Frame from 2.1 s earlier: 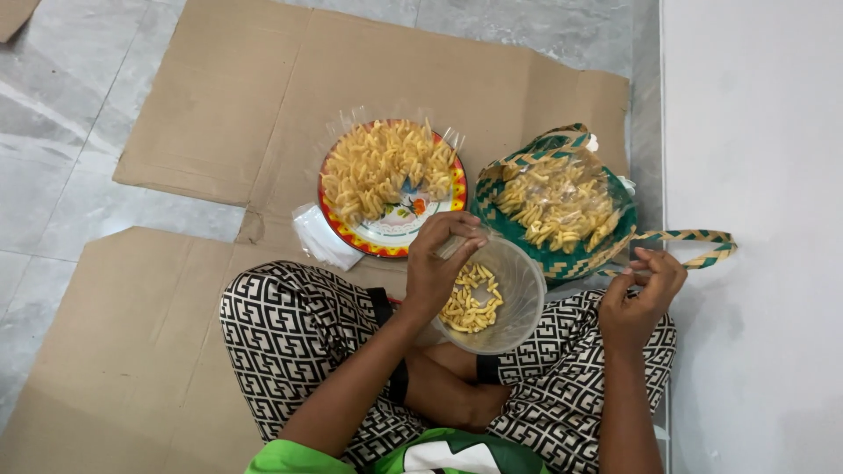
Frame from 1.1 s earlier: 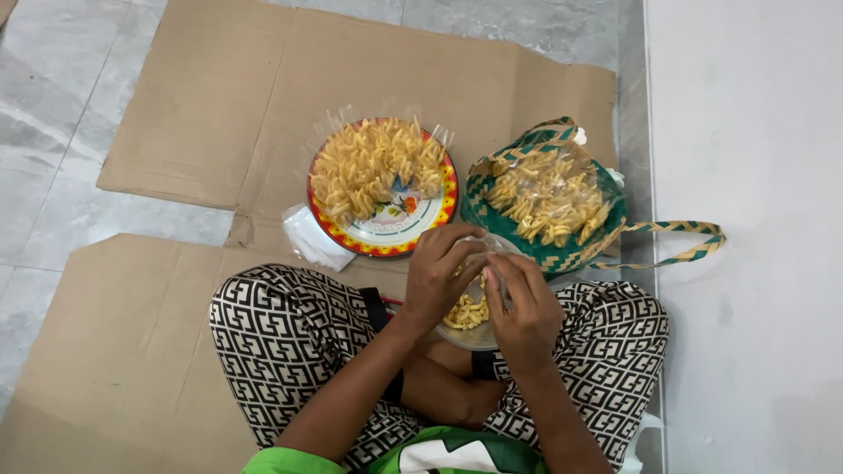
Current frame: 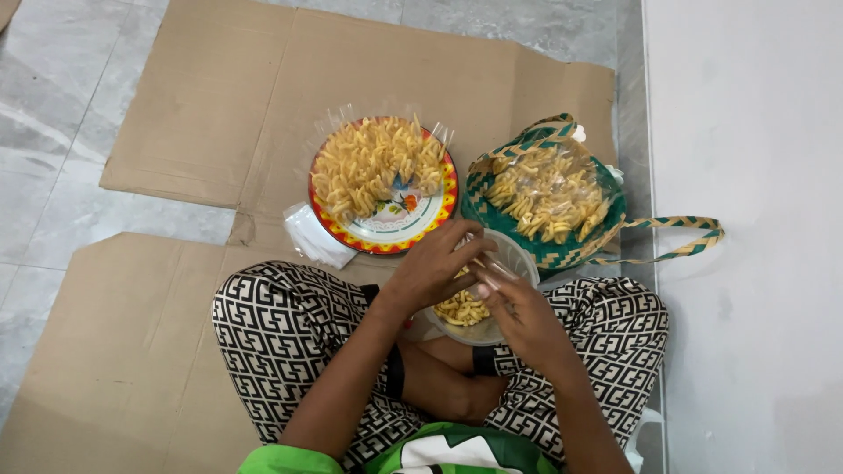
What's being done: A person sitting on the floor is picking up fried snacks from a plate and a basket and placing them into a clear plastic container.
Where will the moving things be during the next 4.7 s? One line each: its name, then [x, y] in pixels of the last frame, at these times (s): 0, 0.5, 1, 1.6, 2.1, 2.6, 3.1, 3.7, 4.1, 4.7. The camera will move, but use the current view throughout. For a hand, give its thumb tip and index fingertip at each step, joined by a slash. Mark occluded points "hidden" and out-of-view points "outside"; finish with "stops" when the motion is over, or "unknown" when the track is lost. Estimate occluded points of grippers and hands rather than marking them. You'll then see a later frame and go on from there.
small clear plastic sleeve: [487, 265] [478, 248] [463, 224] [467, 224] [467, 225] [471, 224] [479, 227] [482, 228] [472, 232] [471, 231]
yellow fried snack stick: hidden hidden hidden hidden hidden hidden [501, 243] [459, 220] [458, 225] [454, 218]
left hand: [480, 271]/[493, 245] [458, 249]/[477, 215] [469, 238]/[466, 193] [477, 238]/[474, 193] [472, 236]/[472, 192] [473, 234]/[470, 190] [472, 236]/[472, 192] [468, 230]/[475, 193] [458, 221]/[474, 197] [463, 222]/[463, 189]
right hand: [483, 286]/[465, 265] [518, 276]/[496, 258] [474, 305]/[470, 289] [472, 308]/[472, 302] [454, 309]/[458, 306] [494, 260]/[487, 253] [521, 247]/[511, 237] [529, 244]/[516, 230] [495, 279]/[490, 272] [472, 319]/[472, 305]

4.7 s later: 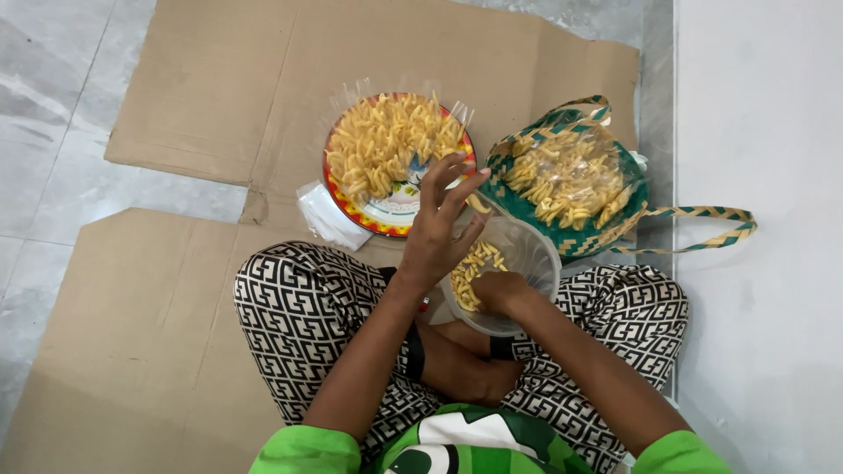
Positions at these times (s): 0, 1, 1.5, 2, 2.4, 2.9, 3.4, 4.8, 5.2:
small clear plastic sleeve: [494, 216] [493, 212] [489, 208] [479, 203] [485, 211] [495, 215] [515, 210] stops
yellow fried snack stick: [477, 203] [474, 201] [470, 200] [468, 188] [470, 200] [480, 209] [496, 214] stops
yellow fried snack stick: hidden [491, 246] [551, 236] [482, 208] [488, 216] [495, 215] [519, 214] stops
left hand: [484, 207]/[489, 172] [486, 206]/[487, 169] [484, 208]/[480, 167] [484, 213]/[481, 167] [481, 212]/[487, 171] [484, 213]/[499, 179] [497, 226]/[495, 177] [491, 220]/[494, 183] [489, 213]/[490, 180]
right hand: [480, 306]/[480, 292] [490, 255]/[486, 241] [552, 248]/[550, 231] [497, 219]/[496, 197] [498, 237]/[484, 206] [505, 244]/[494, 209] [547, 218]/[531, 207] [538, 223]/[539, 217] [557, 223]/[536, 216]

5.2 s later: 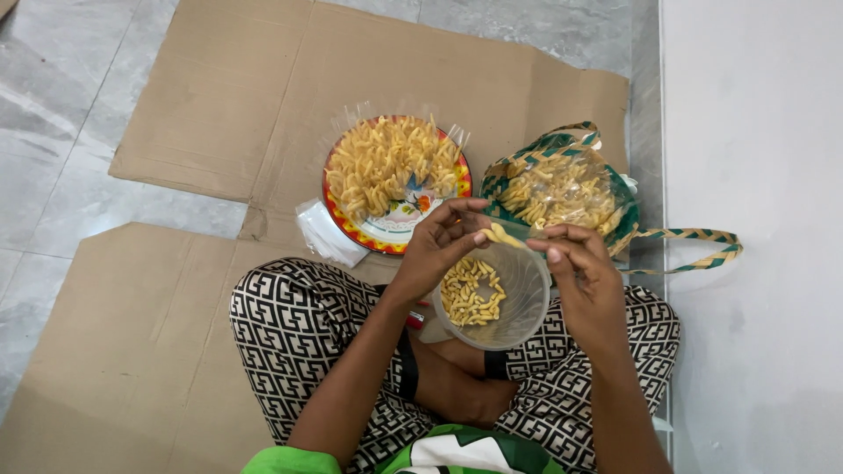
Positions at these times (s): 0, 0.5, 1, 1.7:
small clear plastic sleeve: [511, 233] [507, 230] [509, 235] [497, 221]
yellow fried snack stick: [494, 237] [488, 233] [492, 241] [479, 223]
yellow fried snack stick: [507, 236] [495, 229] [488, 230] [474, 214]
right hand: [549, 247]/[529, 240] [551, 262]/[521, 233] [528, 260]/[508, 228] [507, 279]/[497, 273]

